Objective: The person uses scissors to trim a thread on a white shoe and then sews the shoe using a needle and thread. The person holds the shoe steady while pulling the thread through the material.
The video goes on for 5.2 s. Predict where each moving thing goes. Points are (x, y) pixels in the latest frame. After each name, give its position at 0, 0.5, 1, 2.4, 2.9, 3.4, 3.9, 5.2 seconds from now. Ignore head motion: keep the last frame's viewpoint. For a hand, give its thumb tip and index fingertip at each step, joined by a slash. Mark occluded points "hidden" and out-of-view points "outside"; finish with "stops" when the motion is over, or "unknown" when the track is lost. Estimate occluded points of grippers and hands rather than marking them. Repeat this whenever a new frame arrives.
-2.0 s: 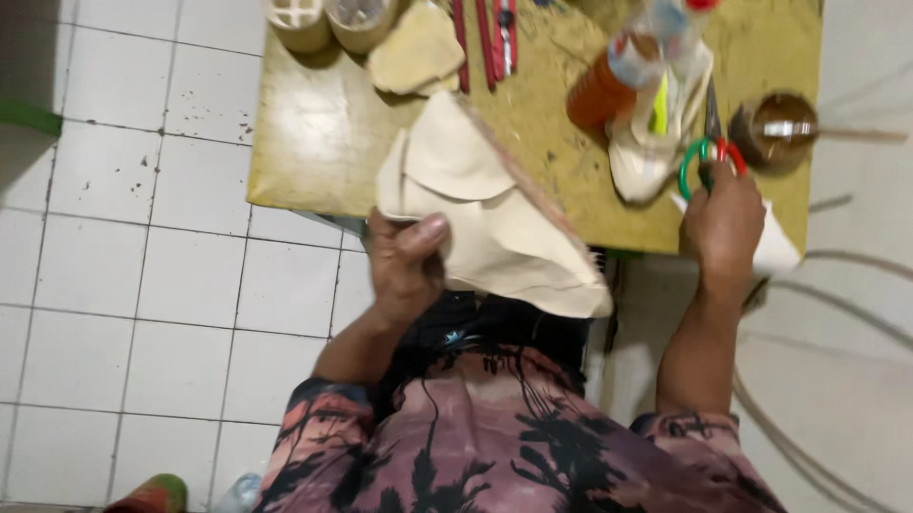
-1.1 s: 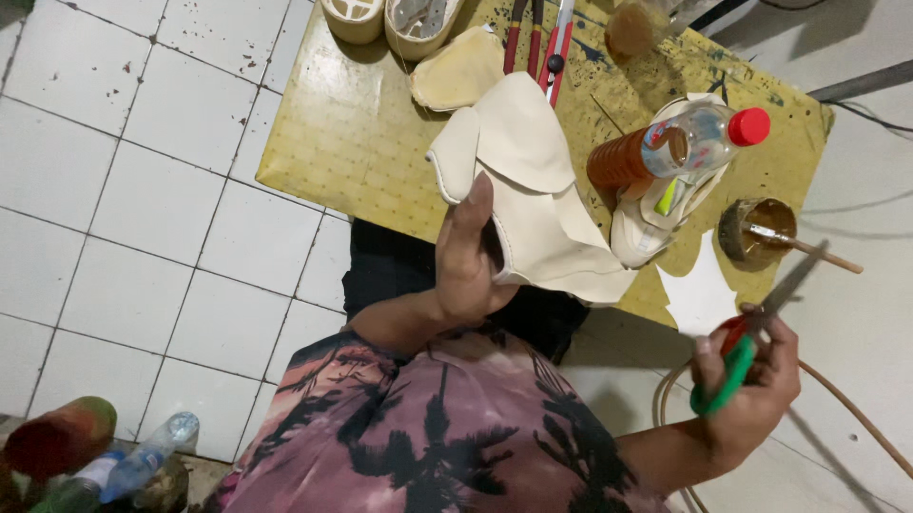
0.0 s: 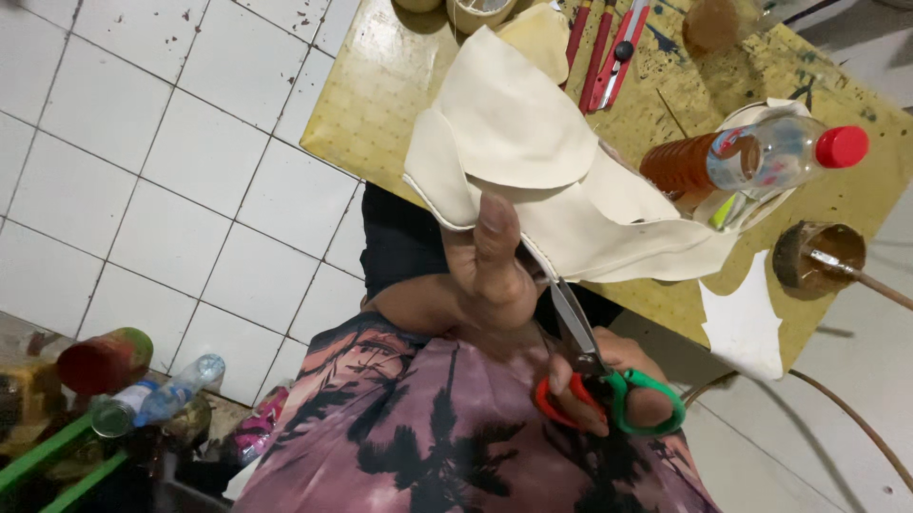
white shoe: (542, 178) (517, 209) (516, 194) (517, 196) (518, 200) (519, 201) (517, 199) (510, 199)
scissors with red and green handles: (596, 370) (581, 289) (576, 274) (546, 307) stops
left hand: (508, 217)/(452, 161) (497, 210)/(511, 184) (519, 262)/(506, 230) (503, 233)/(504, 231) stops
right hand: (659, 411)/(551, 396) (545, 304)/(568, 245) (545, 289)/(587, 237) (574, 326)/(517, 342) (576, 313)/(521, 345) (575, 350)/(514, 344) (564, 329)/(513, 339) (576, 330)/(536, 353)

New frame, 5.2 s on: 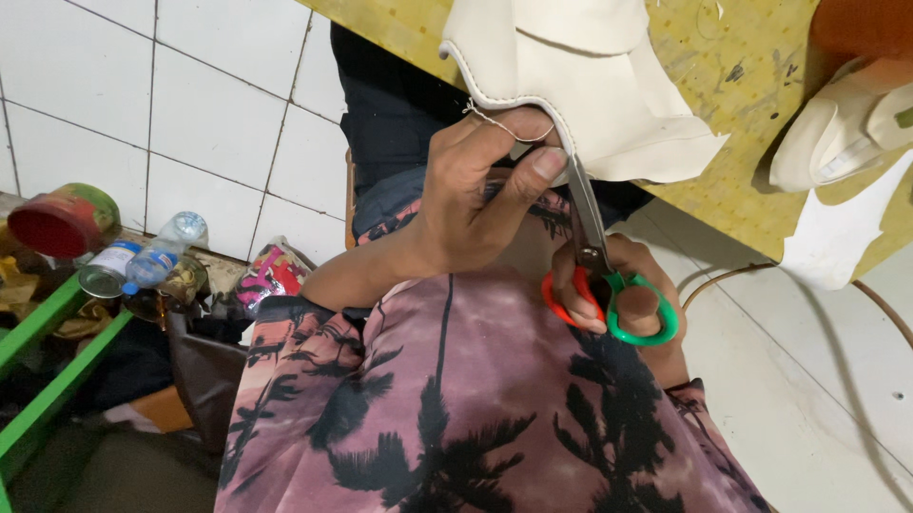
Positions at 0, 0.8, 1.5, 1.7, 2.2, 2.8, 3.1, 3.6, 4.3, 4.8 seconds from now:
white shoe: (578, 86) (578, 84) (580, 88) (581, 85) (555, 80) (563, 71) (560, 67) (557, 68) (558, 68) (562, 58)
scissors with red and green handles: (599, 271) (599, 269) (603, 260) (626, 271) (590, 234) (592, 259) (592, 255) (589, 245) (592, 238) (601, 221)
left hand: (551, 161)/(562, 155) (555, 163)/(561, 150) (554, 166)/(560, 154) (554, 161)/(555, 149) (530, 155)/(538, 154) (530, 132)/(541, 132) (528, 110)/(521, 88) (542, 142)/(534, 134) (535, 144)/(533, 132) (543, 138)/(534, 100)
right hand: (651, 318)/(574, 313) (650, 328)/(575, 314) (603, 312)/(567, 305) (605, 313)/(594, 256) (581, 300)/(674, 155) (638, 320)/(542, 260) (635, 300)/(551, 273) (635, 284)/(560, 287) (650, 269)/(555, 274) (671, 246)/(556, 256)

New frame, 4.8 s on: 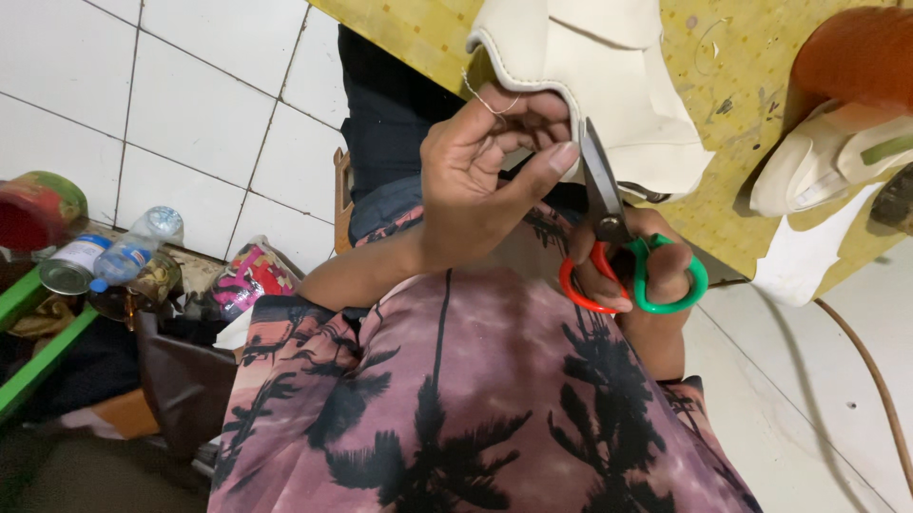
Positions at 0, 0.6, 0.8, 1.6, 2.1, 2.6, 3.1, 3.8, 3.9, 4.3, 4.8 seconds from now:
white shoe: (592, 86) (589, 93) (589, 94) (590, 104) (586, 103) (594, 110) (611, 118) (593, 99) (583, 94) (579, 81) (552, 59)
scissors with red and green handles: (616, 237) (614, 243) (614, 244) (624, 253) (624, 259) (638, 277) (653, 287) (677, 243) (679, 231) (638, 225) (642, 212)
left hand: (569, 158)/(561, 122) (568, 175)/(562, 141) (569, 178)/(562, 144) (570, 182)/(567, 153) (567, 185)/(562, 159) (570, 195)/(566, 162) (580, 206)/(581, 174) (554, 167)/(554, 122) (541, 151)/(547, 99) (491, 60)/(526, 68) (354, 97)/(359, 109)
right hand: (684, 263)/(569, 268) (680, 276)/(570, 272) (675, 281)/(571, 274) (675, 296)/(578, 278) (667, 308)/(581, 282) (680, 325)/(587, 301) (703, 339)/(597, 306) (654, 270)/(733, 163) (678, 259)/(673, 143) (629, 256)/(671, 147) (632, 245)/(675, 143)

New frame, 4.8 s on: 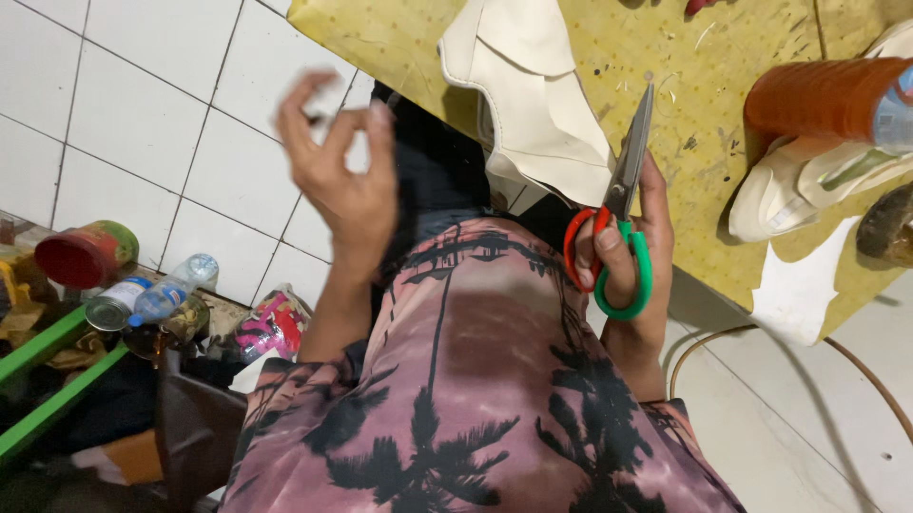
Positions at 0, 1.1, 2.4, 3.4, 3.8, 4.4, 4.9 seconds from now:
white shoe: (531, 93) (510, 114) (579, 164) (594, 145) (601, 149) stops
scissors with red and green handles: (616, 217) (688, 203) (685, 143) stops
left hand: (377, 115)/(380, 129) (489, 169)/(476, 126) (545, 227)/(550, 207) (566, 200)/(560, 196) (571, 197)/(560, 192) stops
right hand: (604, 236)/(640, 160) (668, 204)/(692, 182) (575, 222)/(632, 213) (585, 211)/(630, 188) (668, 258)/(632, 242) (597, 218)/(594, 206) (596, 212)/(590, 200)

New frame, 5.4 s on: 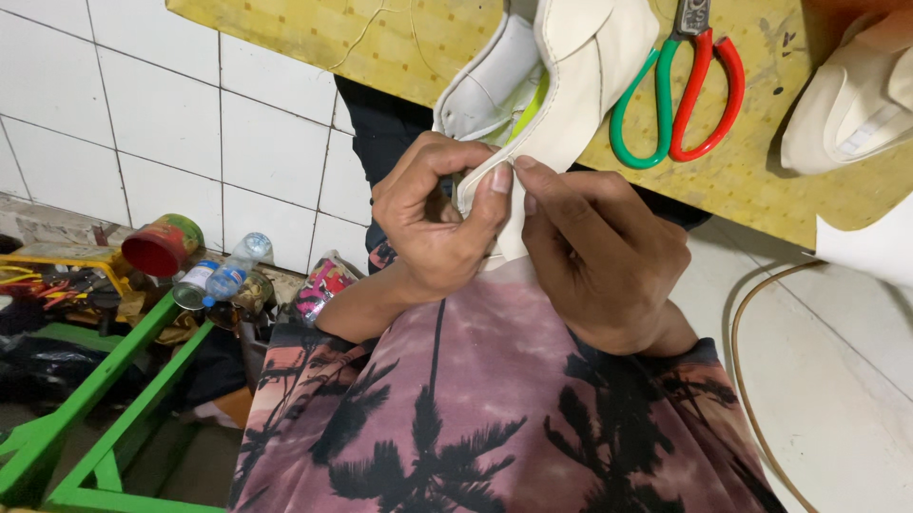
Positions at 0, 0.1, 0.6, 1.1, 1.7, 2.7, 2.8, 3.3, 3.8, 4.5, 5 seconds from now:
white shoe: (545, 100) (545, 100) (548, 100) (550, 102) (556, 111) (551, 106) (550, 102) (560, 136) (557, 136) (552, 142) (547, 135)
left hand: (501, 173)/(495, 175) (502, 172)/(493, 172) (508, 171)/(496, 171) (521, 179)/(511, 179) (556, 197)/(544, 194) (567, 202)/(558, 200) (576, 204)/(567, 200) (564, 189)/(562, 180) (573, 188)/(572, 190) (546, 183)/(546, 185) (543, 189)/(544, 193)
right hand: (547, 183)/(526, 178) (547, 185)/(527, 177) (550, 182)/(531, 174) (554, 192)/(537, 190) (581, 202)/(555, 176) (591, 199)/(581, 183) (597, 196)/(580, 179) (617, 192)/(608, 193) (603, 195)/(598, 206) (636, 250)/(628, 245) (556, 273)/(547, 243)

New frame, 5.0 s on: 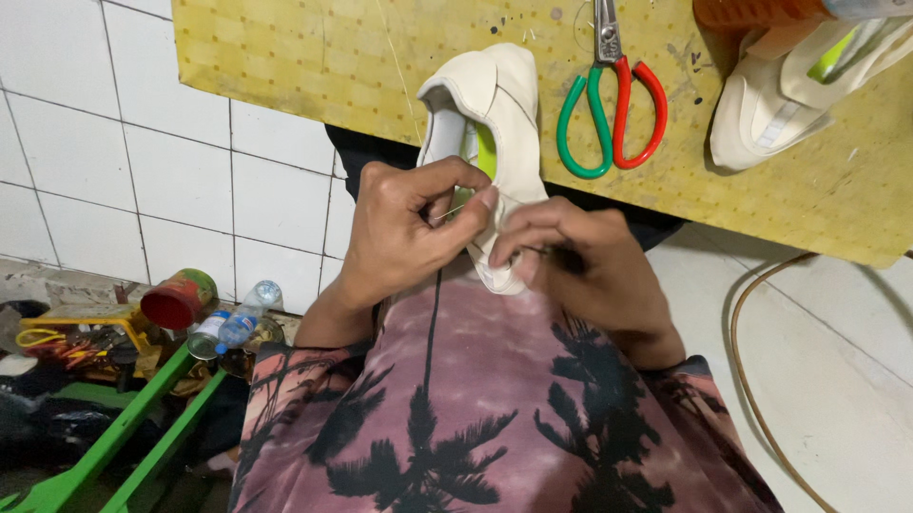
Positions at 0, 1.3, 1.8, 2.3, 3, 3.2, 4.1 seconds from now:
left hand: (492, 199)/(493, 203) (405, 172)/(417, 222) (477, 182)/(491, 173) (482, 190)/(482, 183) (480, 188)/(478, 197) (476, 190)/(475, 196) (405, 162)/(382, 128)
right hand: (509, 269)/(500, 245) (544, 185)/(541, 187) (514, 230)/(503, 222) (500, 219)/(482, 213) (497, 213)/(474, 213) (496, 214)/(473, 210) (518, 210)/(507, 193)

